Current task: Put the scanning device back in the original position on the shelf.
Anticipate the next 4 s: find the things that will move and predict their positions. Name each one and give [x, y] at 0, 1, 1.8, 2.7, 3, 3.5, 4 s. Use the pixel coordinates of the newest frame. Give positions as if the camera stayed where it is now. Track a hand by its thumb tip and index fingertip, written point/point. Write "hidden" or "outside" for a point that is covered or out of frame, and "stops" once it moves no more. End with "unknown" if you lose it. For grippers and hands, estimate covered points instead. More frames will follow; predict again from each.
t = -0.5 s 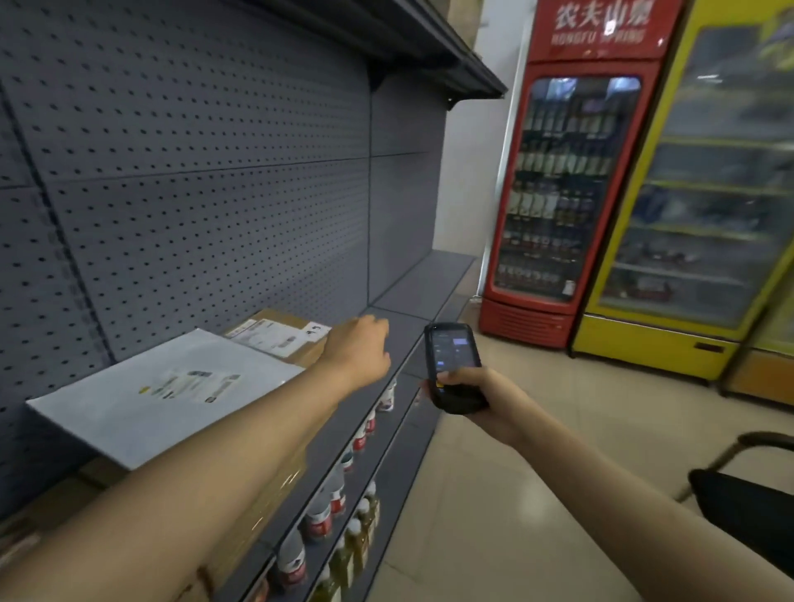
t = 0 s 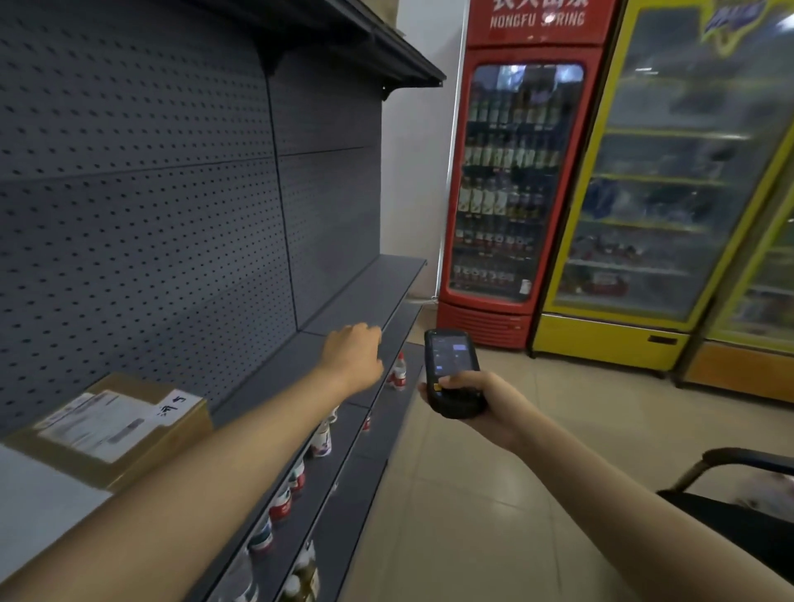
black handheld scanner: [453, 372] [484, 249] [472, 221] [431, 229] [419, 240] [406, 258] [405, 261]
left hand: [379, 355]/[374, 338] [440, 253]/[441, 250] [442, 228]/[441, 228] [409, 234]/[408, 237] [401, 242]/[399, 245] [397, 255]/[392, 258] [397, 258]/[392, 260]
right hand: [444, 388]/[435, 382] [481, 250]/[476, 249] [471, 220]/[467, 222] [432, 223]/[428, 228] [420, 237]/[418, 239] [408, 251]/[406, 257] [406, 254]/[403, 262]

